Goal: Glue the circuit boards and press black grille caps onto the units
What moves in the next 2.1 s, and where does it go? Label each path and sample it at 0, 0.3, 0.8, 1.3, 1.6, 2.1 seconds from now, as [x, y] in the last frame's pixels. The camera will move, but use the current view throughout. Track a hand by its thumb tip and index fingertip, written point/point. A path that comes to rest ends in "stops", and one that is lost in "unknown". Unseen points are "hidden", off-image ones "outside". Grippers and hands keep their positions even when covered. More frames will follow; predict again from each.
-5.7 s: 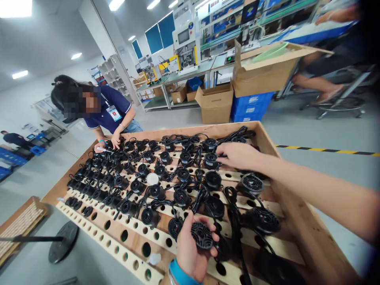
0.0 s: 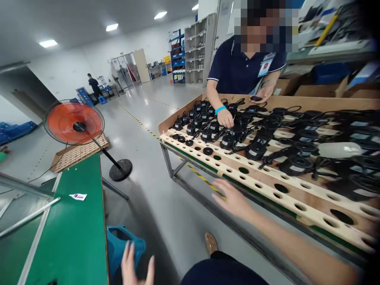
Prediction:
stack of black grille caps: [182, 139] [182, 139] [181, 137] [180, 132] [177, 134] [171, 137]
black grille cap: [208, 150] [208, 150] [191, 140] [188, 131] [177, 130] hidden
left hand: [155, 240]/[150, 223] [189, 165]/[182, 154] [179, 138]/[181, 132] [181, 129]/[181, 131] [177, 125]/[183, 129] [172, 129]/[175, 132]
right hand: [212, 192]/[207, 184] [210, 153]/[204, 149] [190, 141]/[191, 138] [185, 131]/[189, 129] [175, 132]/[176, 127] [181, 136]/[186, 136]

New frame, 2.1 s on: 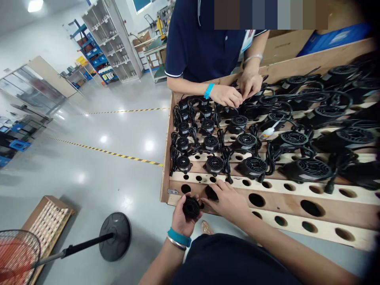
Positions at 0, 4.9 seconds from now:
right hand: [206, 195]/[211, 189] [188, 125]/[191, 122]

